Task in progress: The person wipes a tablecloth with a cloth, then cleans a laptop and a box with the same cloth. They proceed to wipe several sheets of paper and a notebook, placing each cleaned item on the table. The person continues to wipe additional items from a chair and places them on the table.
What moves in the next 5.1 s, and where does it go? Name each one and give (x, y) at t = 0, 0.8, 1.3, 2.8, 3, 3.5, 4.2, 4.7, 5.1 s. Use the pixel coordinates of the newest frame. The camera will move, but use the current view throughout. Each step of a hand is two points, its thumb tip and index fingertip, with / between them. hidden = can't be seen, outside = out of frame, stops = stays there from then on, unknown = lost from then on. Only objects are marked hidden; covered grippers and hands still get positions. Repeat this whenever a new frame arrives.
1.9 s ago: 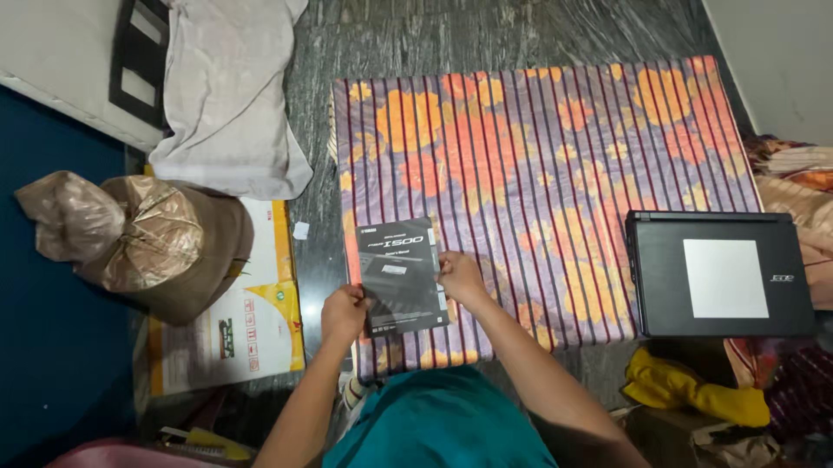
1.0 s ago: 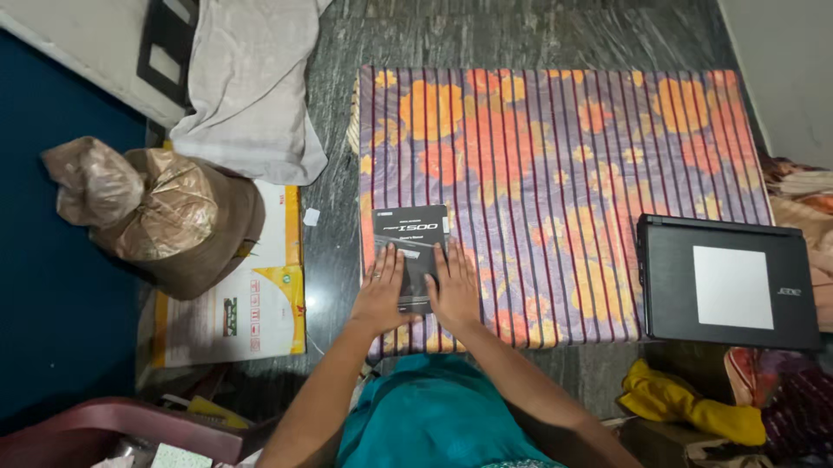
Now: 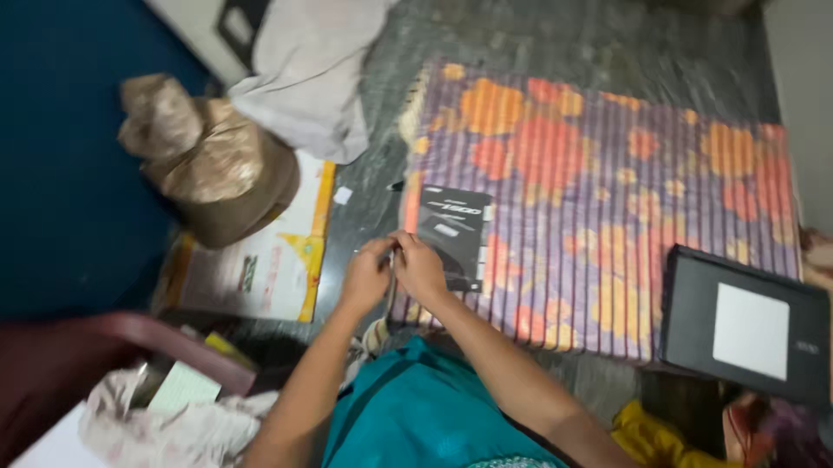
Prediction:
stack of white paper sheets: (46, 445) (46, 445) outside outside outside (60, 458) (38, 461) (61, 454) (73, 463)
pale pink-white wiping cloth: (176, 429) (176, 429) (176, 429) (41, 432) (55, 413) (178, 463) outside outside (155, 466)
left hand: (384, 260)/(394, 238) (187, 459)/(184, 450) outside (125, 442)/(132, 428) (106, 443)/(114, 430) (112, 437)/(115, 425) (104, 438)/(88, 448) (117, 430)/(118, 410) (122, 440)/(130, 419)
right hand: (398, 253)/(393, 239) (239, 381)/(246, 379) (201, 419)/(198, 381) (77, 444)/(49, 435) (112, 421)/(92, 410) (122, 390)/(121, 399) (82, 412)/(79, 446) (86, 393)/(74, 412) (75, 380)/(61, 405)

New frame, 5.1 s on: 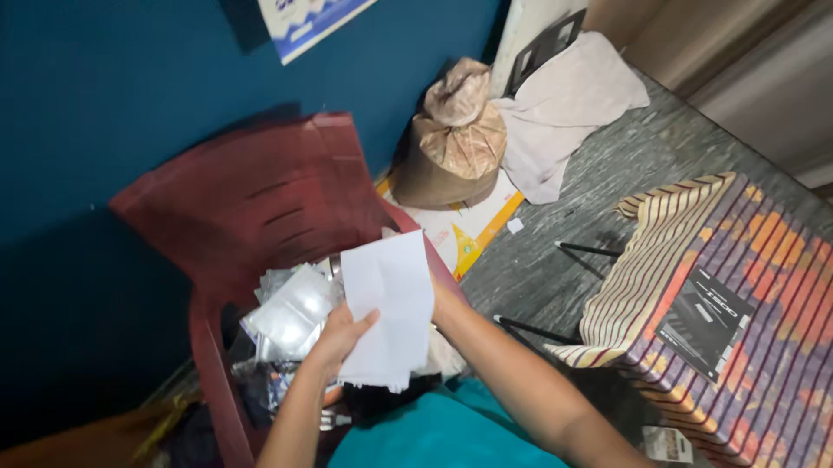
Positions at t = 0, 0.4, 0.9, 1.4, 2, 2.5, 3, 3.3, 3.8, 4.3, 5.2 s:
stack of white paper sheets: (387, 308) (336, 289) (341, 280) (324, 261) (301, 284) (317, 279) (350, 284) (351, 267) (336, 251) (333, 261) (399, 304)
pale pink-white wiping cloth: (445, 354) (410, 280) (403, 286) (402, 309) (404, 359) (410, 356) (407, 366) (399, 354) (374, 371) (390, 374) (434, 353)
left hand: (375, 312)/(375, 299) (318, 292)/(310, 278) (341, 276)/(347, 270) (313, 284)/(321, 279) (280, 305)/(278, 292) (295, 296)/(295, 283) (337, 295)/(347, 283) (327, 287)/(352, 274) (309, 285)/(326, 265) (315, 283)/(322, 265) (389, 324)/(391, 289)
right hand: (391, 244)/(370, 256) (385, 245)/(380, 245) (352, 281)/(353, 277) (349, 324)/(350, 319) (394, 325)/(395, 326) (433, 341)/(441, 319) (415, 306)/(404, 282) (360, 334)/(343, 309) (379, 347)/(357, 320) (402, 305)/(391, 279) (391, 280)/(377, 257)

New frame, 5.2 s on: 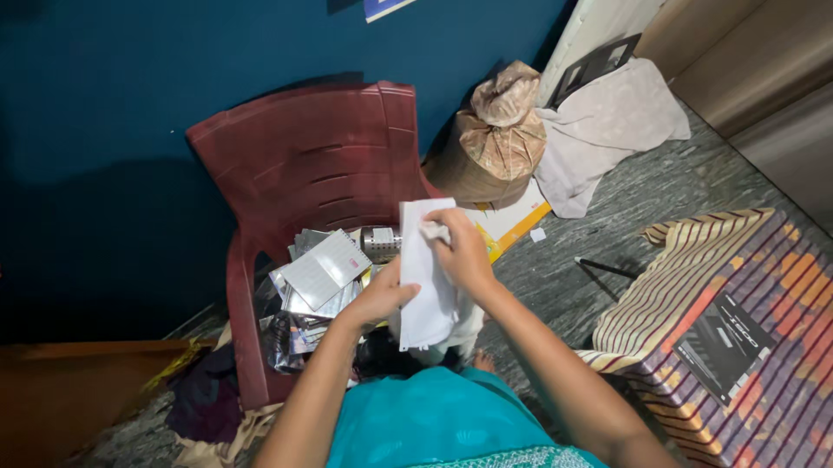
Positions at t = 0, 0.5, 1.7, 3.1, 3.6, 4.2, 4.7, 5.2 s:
stack of white paper sheets: (428, 273) (430, 294) (393, 240) (405, 246) (375, 237) (326, 263) (373, 246) (433, 243)
pale pink-white wiping cloth: (462, 319) (455, 323) (468, 296) (452, 298) (413, 330) (404, 272) stops
left hand: (416, 289)/(422, 258) (419, 303)/(420, 248) (375, 271)/(373, 243) (394, 245)/(395, 236) (375, 239)/(377, 224) (315, 271)/(304, 265) (360, 242)/(345, 234) (397, 237)/(395, 226)
right hand: (431, 246)/(423, 220) (425, 250)/(410, 228) (460, 231)/(462, 215) (477, 208)/(449, 215) (387, 277)/(387, 265) (396, 267)/(397, 263) (394, 252)/(391, 238) (453, 255)/(445, 233)

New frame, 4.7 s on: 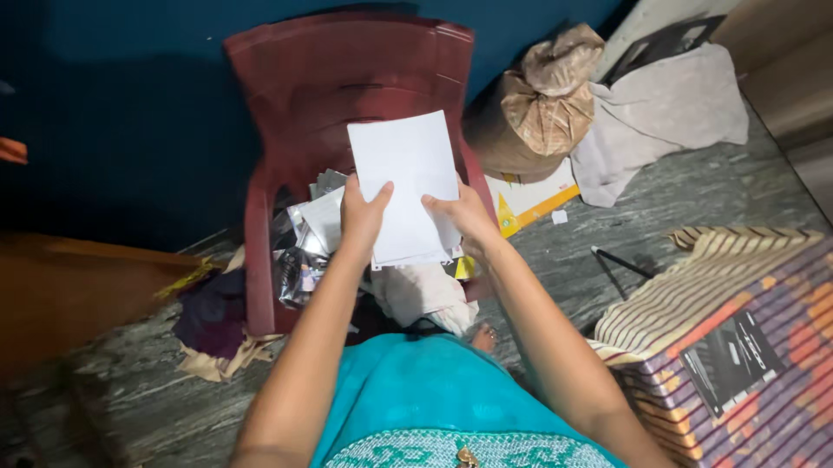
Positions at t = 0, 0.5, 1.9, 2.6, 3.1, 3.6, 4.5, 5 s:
stack of white paper sheets: (405, 189) (458, 191) (708, 346) (712, 353) (710, 356) (725, 342) stops
left hand: (390, 186)/(375, 175) (429, 186)/(428, 174) (674, 328)/(688, 294) (678, 331)/(697, 314) (666, 329)/(688, 315) (701, 349)/(733, 332) (701, 327)/(712, 315) (647, 231)/(645, 231)
right hand: (424, 200)/(421, 187) (485, 213)/(480, 189) (705, 367)/(709, 359) (706, 374)/(723, 375) (699, 386)/(726, 385) (714, 356)/(743, 345) (718, 345)/(747, 341) (690, 265)/(693, 259)

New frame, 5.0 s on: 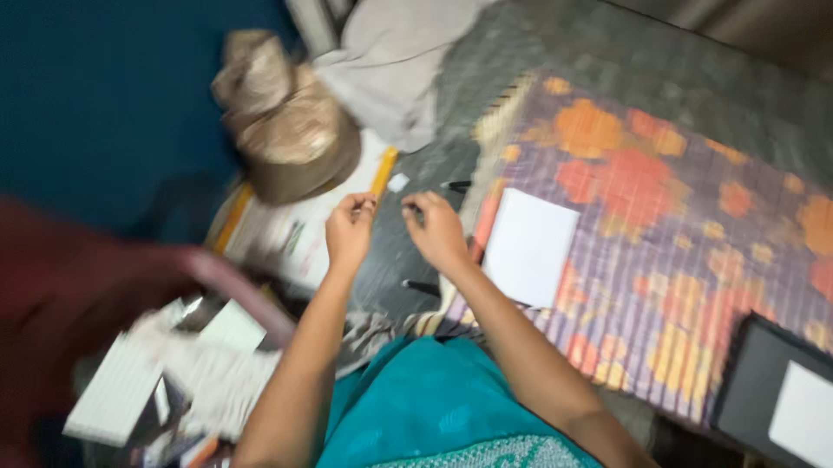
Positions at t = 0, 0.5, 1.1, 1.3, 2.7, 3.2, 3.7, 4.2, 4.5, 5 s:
pale pink-white wiping cloth: (208, 377) (208, 377) (208, 377) (208, 377) (153, 358) (21, 408) outside outside outside outside
white spiral notebook: (115, 390) (115, 390) (115, 390) (115, 390) (147, 365) (14, 394) outside outside outside outside
left hand: (368, 204)/(372, 201) (232, 295)/(236, 291) (227, 338)/(221, 343) (229, 336)/(216, 337) (182, 367)/(171, 364) (99, 377)/(96, 342) outside outside/(19, 352) outside/(30, 372) outside/(16, 350)
right hand: (405, 212)/(407, 203) (229, 300)/(230, 292) (225, 341)/(230, 334) (231, 337)/(236, 330) (190, 356)/(173, 338) (14, 357)/(14, 306) outside outside outside outside

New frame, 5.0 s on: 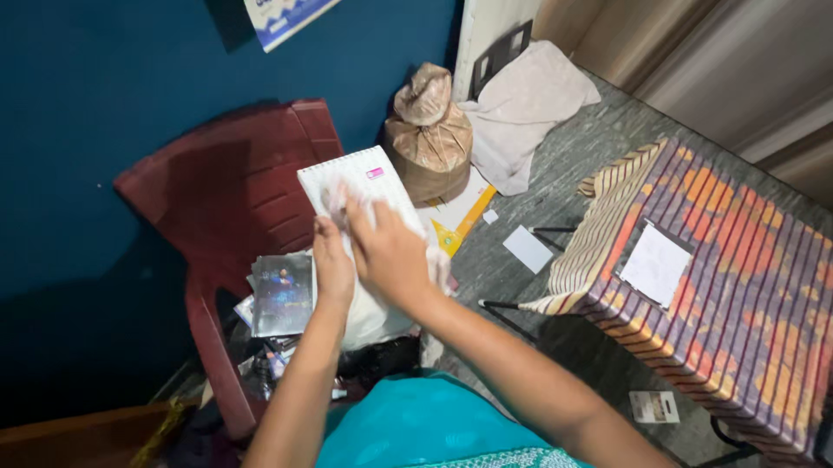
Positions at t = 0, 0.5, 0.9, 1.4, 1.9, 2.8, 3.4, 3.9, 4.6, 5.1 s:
pale pink-white wiping cloth: (377, 279) (376, 313) (406, 248) (415, 256) (406, 256) (398, 277) (385, 249) (400, 260) (387, 260) (406, 266)
white spiral notebook: (362, 211) (338, 214) (353, 219) (351, 219) (355, 211) (354, 213) (353, 209) (371, 225) (405, 207) (401, 213)
left hand: (325, 219)/(344, 212) (283, 220)/(308, 209) (321, 217)/(337, 204) (317, 220)/(330, 202) (319, 222)/(336, 206) (331, 226)/(370, 210) (341, 216)/(364, 212) (374, 246)/(383, 236) (387, 234)/(395, 210) (392, 245)/(400, 251)
right hand: (351, 239)/(347, 199) (341, 282)/(321, 245) (381, 209)/(387, 182) (395, 200)/(402, 176) (384, 196)/(401, 168) (366, 213)/(368, 192) (363, 195)/(362, 179) (381, 200)/(374, 182) (384, 229)/(358, 194) (409, 213)/(405, 193)

